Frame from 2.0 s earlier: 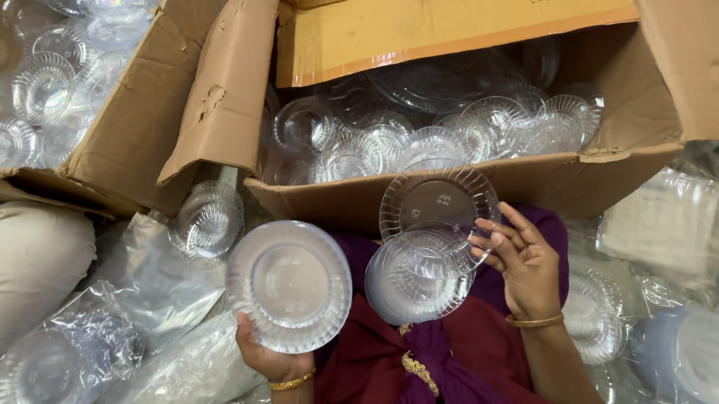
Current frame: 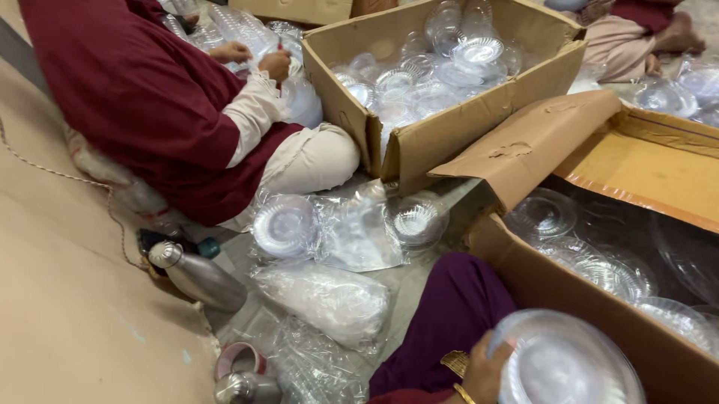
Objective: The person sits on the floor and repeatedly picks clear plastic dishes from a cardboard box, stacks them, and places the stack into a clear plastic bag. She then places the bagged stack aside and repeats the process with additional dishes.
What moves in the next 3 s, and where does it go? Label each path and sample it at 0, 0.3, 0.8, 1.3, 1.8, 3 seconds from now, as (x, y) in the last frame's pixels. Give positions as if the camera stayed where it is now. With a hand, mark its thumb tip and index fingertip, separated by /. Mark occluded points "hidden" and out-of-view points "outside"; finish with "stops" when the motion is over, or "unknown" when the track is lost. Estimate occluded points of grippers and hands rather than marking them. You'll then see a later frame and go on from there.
stack of clear plastic plates: (565, 370) (565, 402) outside outside outside outside
single clear plastic plate: hidden hidden (505, 325) (534, 348) outside hidden
left hand: (513, 342)/(516, 337) (513, 367)/(514, 365) (470, 300)/(485, 294) (499, 316)/(513, 311) (559, 389)/(577, 391) outside

